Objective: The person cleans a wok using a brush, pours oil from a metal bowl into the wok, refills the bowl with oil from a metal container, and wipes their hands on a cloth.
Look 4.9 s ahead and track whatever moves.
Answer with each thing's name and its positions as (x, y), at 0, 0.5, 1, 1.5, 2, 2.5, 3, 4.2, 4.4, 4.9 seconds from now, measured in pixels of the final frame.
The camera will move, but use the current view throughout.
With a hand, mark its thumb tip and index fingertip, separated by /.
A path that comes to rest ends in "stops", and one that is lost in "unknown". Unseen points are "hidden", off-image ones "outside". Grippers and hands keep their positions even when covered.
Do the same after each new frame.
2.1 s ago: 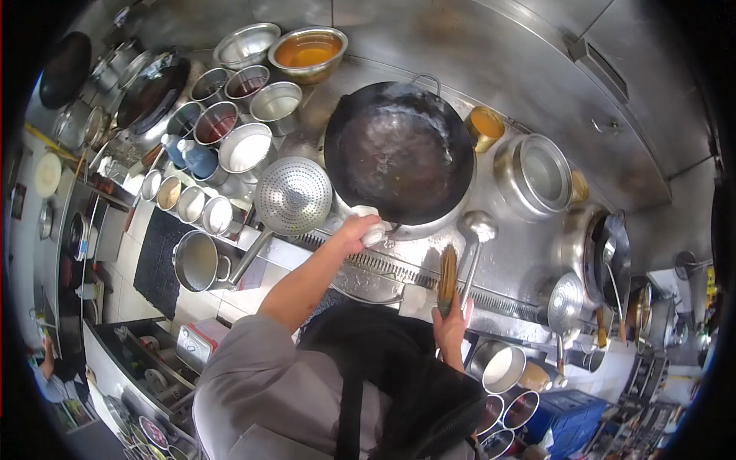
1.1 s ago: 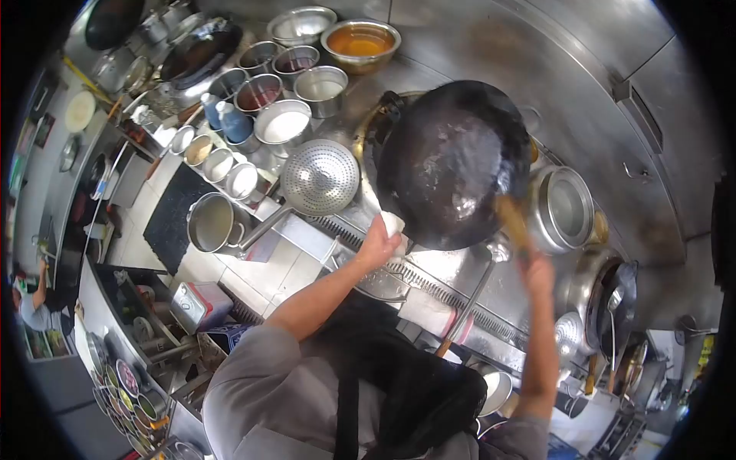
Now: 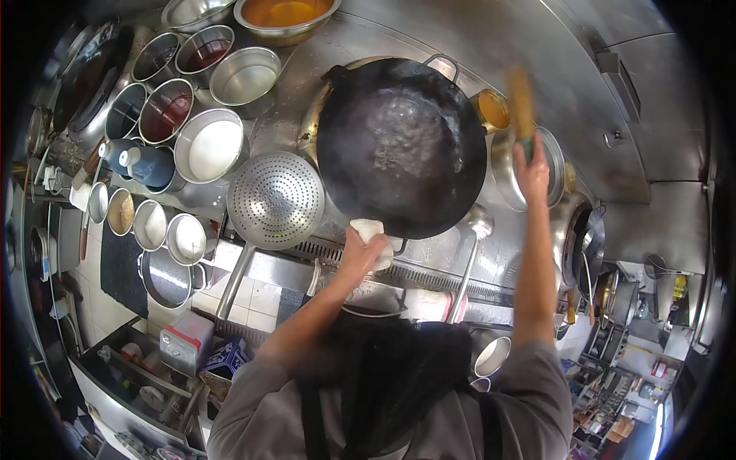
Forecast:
bamboo wok brush: (523, 115) (440, 154) (539, 114) (407, 161) (450, 106) (374, 213) (382, 123) (481, 209) (605, 196) (456, 267)
white cloth: (373, 239) (371, 241) (371, 237) (371, 238) (371, 240) (372, 243) (373, 244) (371, 244) (372, 245) (303, 265)
left hand: (381, 236)/(370, 229) (379, 237)/(369, 228) (379, 233)/(369, 230) (379, 232)/(371, 227) (379, 239)/(370, 229) (382, 239)/(374, 228) (380, 241)/(372, 231) (379, 239)/(371, 233) (379, 238)/(372, 232) (313, 270)/(301, 246)
right hand: (515, 147)/(537, 132) (444, 179)/(452, 157) (498, 128)/(531, 131) (411, 195)/(425, 172) (437, 133)/(466, 120) (422, 235)/(417, 209) (392, 158)/(407, 137) (491, 236)/(492, 215) (568, 214)/(591, 212) (441, 292)/(464, 280)

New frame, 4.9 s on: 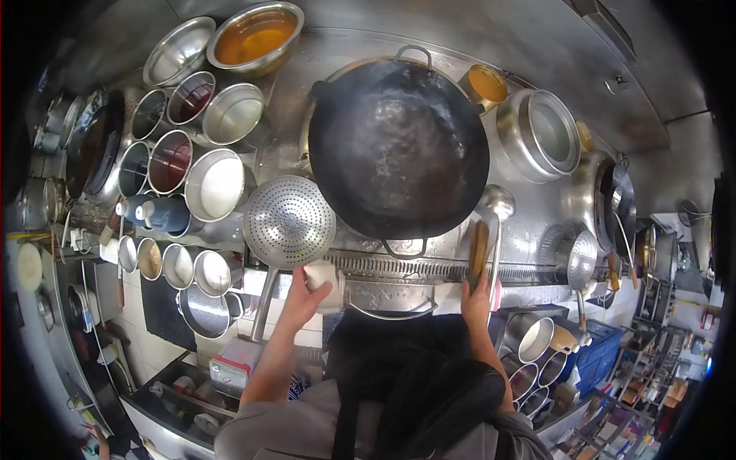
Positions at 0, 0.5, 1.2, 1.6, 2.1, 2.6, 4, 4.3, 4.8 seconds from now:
bamboo wok brush: (477, 255) (469, 255) (470, 273) (470, 282) stops
large steel oil bowl: (255, 37) (255, 37) (255, 37) (255, 37) (255, 37) (255, 37) (270, 42) (279, 43) (268, 25)
left hand: (330, 283)/(317, 262) (314, 295)/(299, 280) (319, 307)/(288, 290) (300, 351)/(292, 334) (346, 362)/(357, 346) (221, 217)/(225, 209) (212, 55)/(205, 53) (229, 53)/(228, 50) (210, 35)/(210, 32)
right hand: (469, 283)/(490, 267) (463, 288)/(484, 270) (451, 327)/(455, 312) (388, 362)/(386, 346) (343, 273)/(337, 260) (217, 94)/(214, 100) (283, 55)/(285, 56) (295, 51)/(297, 53) (298, 26)/(300, 27)

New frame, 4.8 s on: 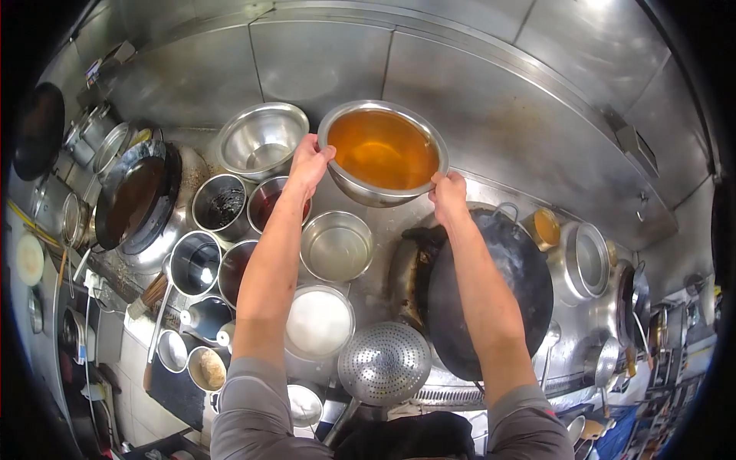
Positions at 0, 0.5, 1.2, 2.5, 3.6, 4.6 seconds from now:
large steel oil bowl: (383, 152) (509, 249) (572, 363) (580, 366) (581, 350) (584, 337)
left hand: (335, 149)/(329, 142) (491, 280)/(479, 278) (551, 389)/(537, 380) (560, 396)/(550, 398) (555, 378)/(550, 381) (555, 375)/(553, 381)
right hand: (434, 175)/(435, 177) (585, 268)/(580, 269) (614, 371)/(614, 371) (624, 359)/(624, 358) (627, 336)/(625, 335) (628, 317)/(628, 310)

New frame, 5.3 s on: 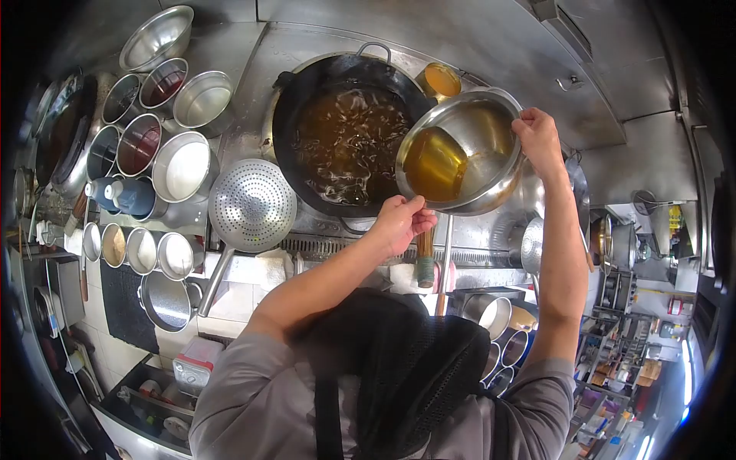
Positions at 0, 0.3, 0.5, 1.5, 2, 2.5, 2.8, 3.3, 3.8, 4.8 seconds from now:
large steel oil bowl: (462, 152) (460, 145) (459, 141) (452, 127) (441, 121) (453, 136) (454, 136) (423, 130) (222, 405) (247, 457)
left hand: (420, 196)/(421, 204) (419, 191)/(419, 200) (419, 190)/(419, 199) (408, 178)/(410, 188) (398, 174)/(399, 183) (405, 185)/(406, 191) (408, 190)/(411, 198) (372, 180)/(365, 179) (267, 452)/(260, 451) outside
right hand: (516, 122)/(520, 117) (513, 112)/(518, 106) (510, 107)/(517, 101) (493, 83)/(504, 81) (488, 79)/(498, 75) (502, 100)/(511, 95) (494, 97)/(504, 93) (500, 125)/(498, 119) (252, 328)/(245, 314) (240, 425)/(234, 419)

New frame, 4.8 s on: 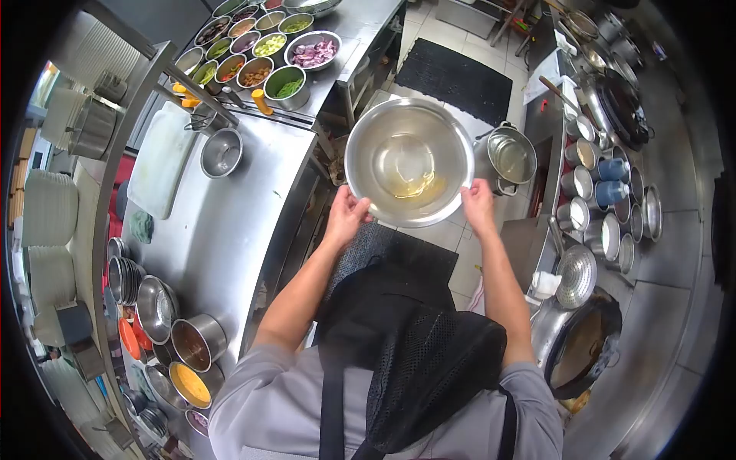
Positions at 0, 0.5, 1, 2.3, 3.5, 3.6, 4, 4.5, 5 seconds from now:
large steel oil bowl: (409, 162) (402, 145) (400, 137) (404, 139) (394, 146) (390, 160) (390, 179) (376, 163) (361, 160)
left hand: (368, 201)/(364, 195) (373, 184)/(367, 180) (380, 176)/(373, 174) (381, 176)/(376, 174) (381, 183)/(374, 181) (375, 196)/(369, 195) (370, 207)/(368, 208) (354, 188)/(350, 190) (332, 192)/(333, 190)
right hand: (461, 191)/(468, 188) (453, 163)/(458, 159) (450, 147)/(455, 144) (451, 148)/(455, 145) (442, 148)/(445, 144) (435, 160)/(439, 157) (422, 170)/(426, 168) (389, 141)/(392, 136) (344, 119)/(348, 118)

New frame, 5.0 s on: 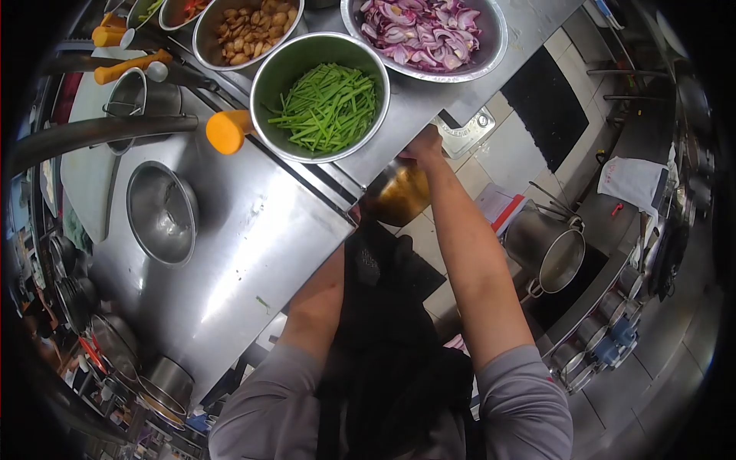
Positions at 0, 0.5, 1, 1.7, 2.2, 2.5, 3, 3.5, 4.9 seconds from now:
left hand: (339, 198)/(342, 196) (325, 213)/(334, 206) (333, 300)/(319, 288) (123, 300)/(98, 259) (134, 28)/(106, 45) (141, 29)/(125, 37) (130, 31)/(115, 37) (91, 76)/(78, 45) (120, 59)/(119, 46)
right hand: (403, 134)/(408, 131) (405, 132)/(412, 123) (451, 268)/(455, 263) (494, 303)/(492, 305) (472, 327)/(470, 330) (473, 328)/(470, 328) (475, 332)/(472, 334) (473, 314)/(471, 316) (453, 308)/(452, 306)

